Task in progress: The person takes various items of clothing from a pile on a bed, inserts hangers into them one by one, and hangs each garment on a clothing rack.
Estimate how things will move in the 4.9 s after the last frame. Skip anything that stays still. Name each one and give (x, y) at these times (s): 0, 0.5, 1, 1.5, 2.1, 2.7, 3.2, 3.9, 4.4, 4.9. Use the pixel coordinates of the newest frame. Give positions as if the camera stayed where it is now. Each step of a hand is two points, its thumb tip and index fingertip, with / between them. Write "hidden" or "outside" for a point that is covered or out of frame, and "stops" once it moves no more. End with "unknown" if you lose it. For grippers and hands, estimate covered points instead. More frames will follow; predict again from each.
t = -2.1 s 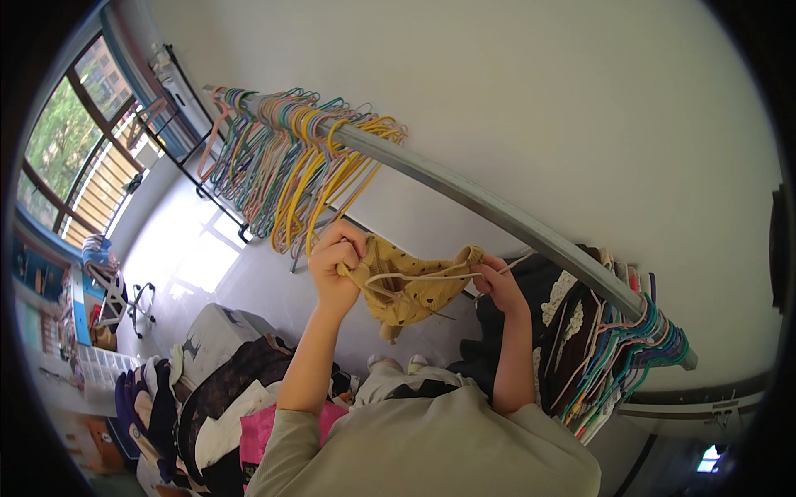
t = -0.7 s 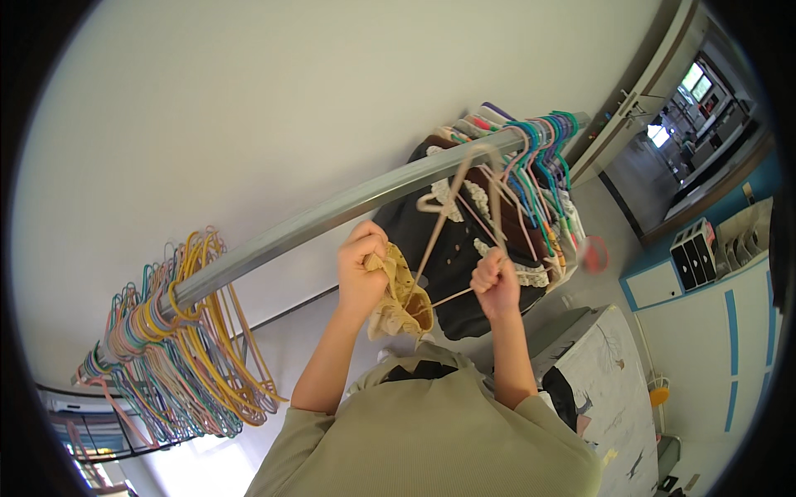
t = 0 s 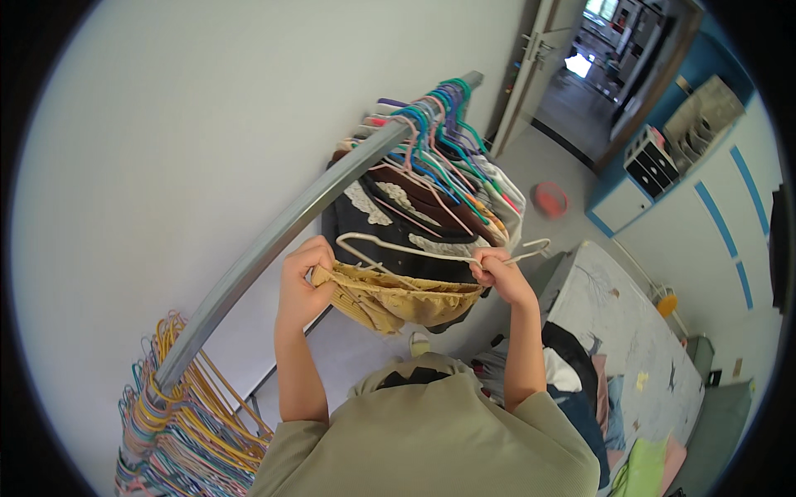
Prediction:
tan polka-dot shorts: (396, 301) (417, 329) (443, 349) (466, 349) (472, 338) (463, 331) (488, 345) (470, 335) (422, 320) (402, 299)
cream wire hanger: (448, 258) (488, 315) (496, 335) (525, 339) (529, 313) (542, 312) (524, 317) (506, 304) (443, 280) (378, 233)
left hand: (327, 283)/(316, 275) (341, 313)/(333, 300) (374, 327)/(366, 313) (408, 337)/(405, 325) (426, 291)/(432, 285) (419, 282)/(428, 272) (448, 309)/(444, 304) (422, 291)/(424, 283) (368, 262)/(369, 252) (384, 258)/(374, 225)
right hand: (478, 261)/(479, 275) (511, 318)/(505, 331) (517, 329)/(511, 339) (541, 323)/(533, 321) (546, 306)/(535, 303) (548, 306)/(539, 301) (532, 310)/(532, 306) (529, 311)/(521, 302) (474, 314)/(459, 298) (411, 271)/(394, 250)

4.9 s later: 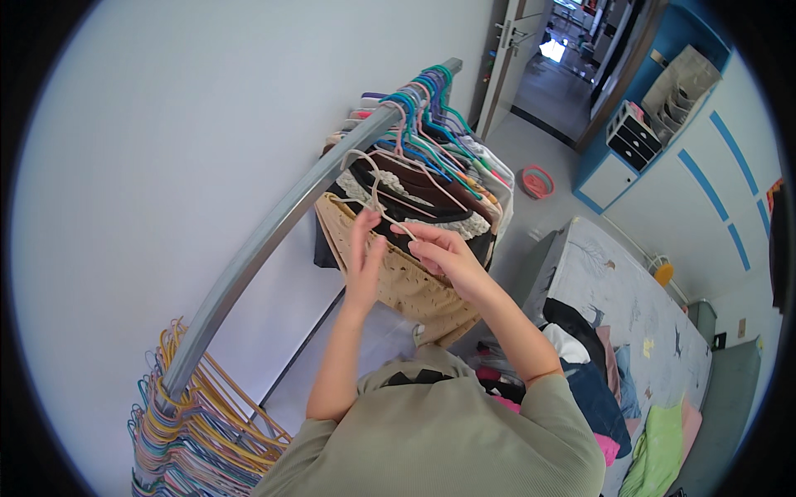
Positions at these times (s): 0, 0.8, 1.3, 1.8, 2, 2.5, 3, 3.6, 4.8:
tan polka-dot shorts: (404, 283) (389, 247) (368, 230) (380, 238) stops
cream wire hanger: (377, 211) (379, 157) (388, 152) stops
yellow plastic hanger: hidden hidden hidden (221, 403) (221, 403) (221, 403) (221, 403) (221, 393) (301, 335)
left hand: (384, 238)/(371, 208) (400, 192)/(383, 173) (405, 187)/(385, 171) (401, 205)/(382, 190) (383, 225)/(363, 212) (325, 341)/(309, 336) (305, 440)/(281, 444) (304, 435)/(284, 433) (402, 335)/(389, 327)
right hand: (413, 245)/(394, 228) (409, 206)/(391, 189) (417, 212)/(396, 185) (414, 225)/(401, 169) (408, 253)/(381, 198) (366, 363)/(321, 336) (293, 416)/(264, 403) (267, 418)/(240, 407) (313, 335)/(290, 338)

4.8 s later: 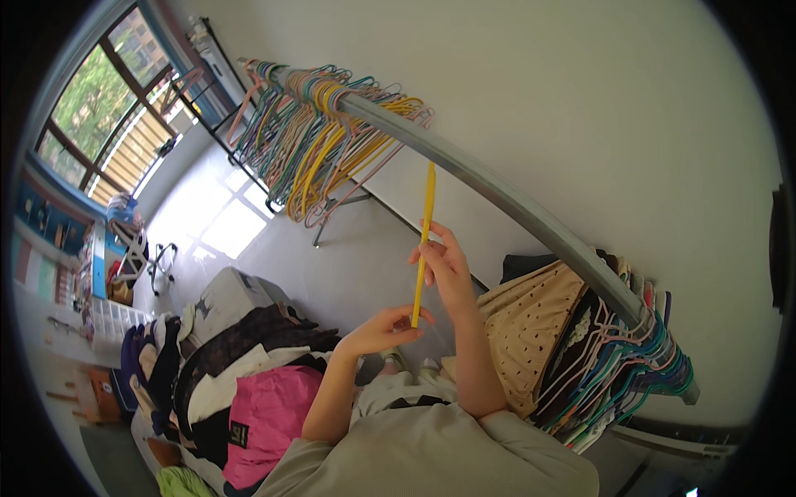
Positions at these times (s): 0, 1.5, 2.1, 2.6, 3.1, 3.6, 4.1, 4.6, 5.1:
yellow plastic hanger: (425, 236) (302, 450) (323, 492) outside outside outside outside outside outside
dusty pink leggings: hidden outside outside outside outside (252, 496) outside outside outside
left hand: (419, 335)/(429, 323) (302, 454)/(295, 446) (321, 495)/(320, 493) outside outside outside outside outside outside
right hand: (424, 247)/(422, 225) (296, 435)/(298, 433) (306, 479)/(304, 475) outside/(288, 489) outside outside outside outside outside

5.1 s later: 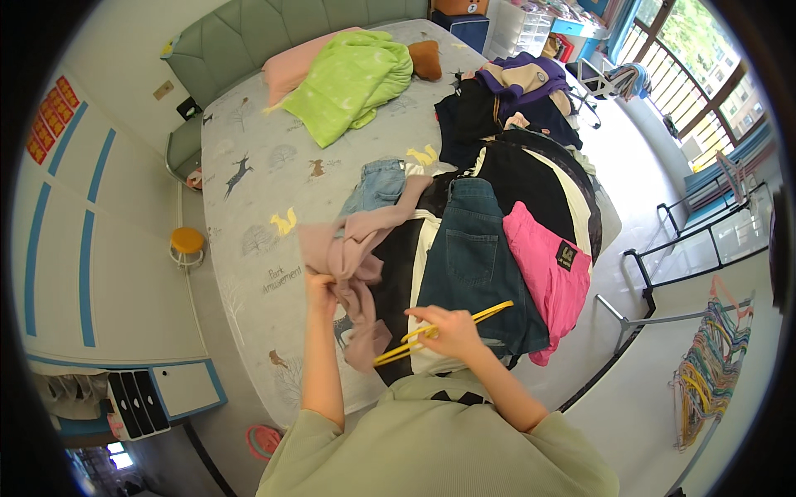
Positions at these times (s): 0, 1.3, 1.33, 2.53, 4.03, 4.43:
yellow plastic hanger: (442, 333) (591, 393) (598, 393) outside (600, 459) (601, 471)
dusty pink leggings: (352, 261) (586, 375) (591, 378) (658, 454) (606, 435) (614, 439)
left hand: (333, 272)/(322, 246) (594, 397)/(632, 376) (595, 403)/(631, 377) (658, 449)/(666, 430) (604, 370)/(615, 375) (615, 397)/(621, 404)
right hand: (421, 332)/(411, 312) (602, 387)/(601, 373) (604, 390)/(603, 378) outside (604, 475)/(617, 469) (611, 480)/(620, 468)

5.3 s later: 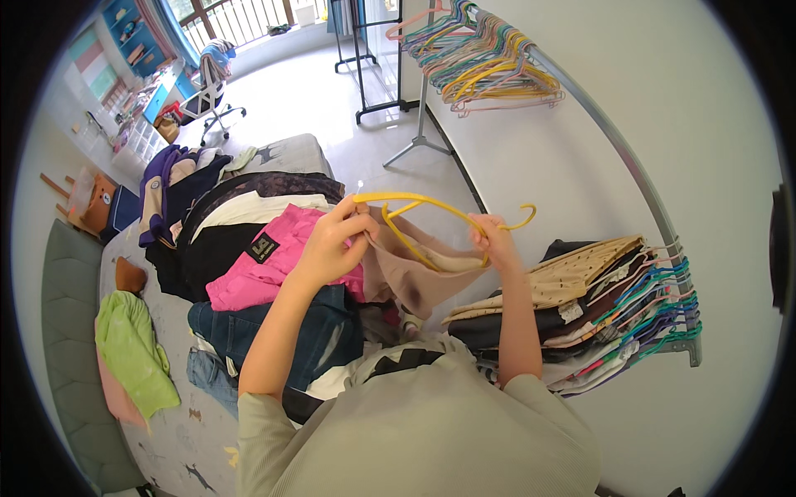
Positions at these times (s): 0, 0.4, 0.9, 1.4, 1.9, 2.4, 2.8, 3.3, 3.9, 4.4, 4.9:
yellow plastic hanger: (445, 226) (455, 212) (463, 209) (466, 199) (469, 175) (477, 178) (467, 188) (464, 176) (498, 163) (500, 194) (520, 208)
dusty pink leggings: (420, 271) (434, 266) (440, 255) (438, 249) (443, 230) (449, 237) (446, 237) (444, 236) (466, 216) (476, 231) (478, 263)
left hand: (362, 234)/(369, 233) (345, 242)/(349, 234) (338, 246)/(342, 238) (358, 232)/(367, 218) (355, 189)/(358, 188) (365, 196)/(371, 196) (354, 183)/(365, 187) (335, 174)/(366, 173) (421, 249)/(433, 231) (459, 281)/(463, 262) (460, 272)/(458, 246)
right hand: (472, 215)/(478, 237) (485, 195)/(501, 217) (480, 194)/(496, 212) (462, 178)/(464, 189) (501, 170)/(486, 177) (494, 172)/(487, 180) (474, 178)/(489, 190) (484, 164)/(473, 171) (532, 133)/(491, 147) (534, 164)/(507, 169) (544, 213)/(519, 189)

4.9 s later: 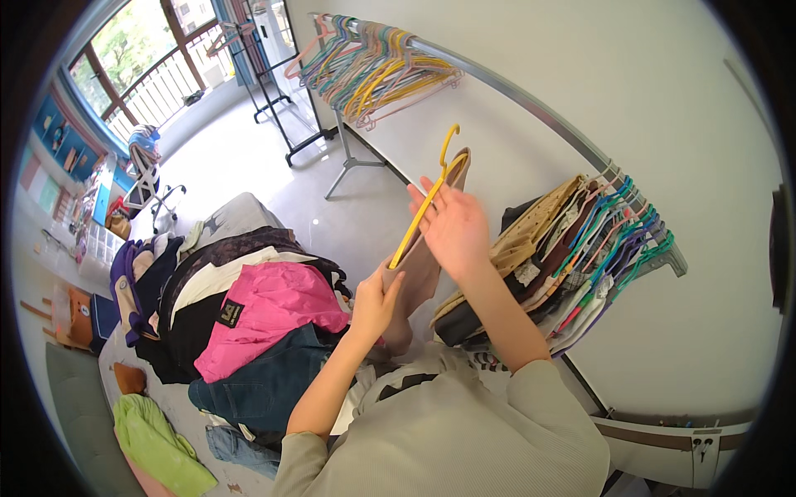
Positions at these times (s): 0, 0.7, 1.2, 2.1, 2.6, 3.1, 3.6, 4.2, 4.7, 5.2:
yellow plastic hanger: (432, 196) (536, 182) (568, 192) (563, 193) stops
dusty pink leggings: (420, 261) (505, 214) (530, 213) (524, 219) stops
left hand: (401, 276)/(392, 252) (493, 245)/(492, 216) (520, 256)/(523, 232) (524, 255)/(525, 235) (506, 250)/(509, 235) (427, 227)/(430, 215) (378, 179)/(381, 162) (367, 143)/(363, 124) (367, 132)/(365, 118) (348, 144)/(360, 149)
right hand: (454, 193)/(428, 179) (535, 207)/(526, 182) (565, 213)/(559, 200) (560, 214)/(557, 201) (524, 231)/(550, 201) (436, 212)/(447, 179) (385, 157)/(388, 139) (386, 130)/(387, 122) (384, 107)/(391, 101) (377, 113)/(380, 99)

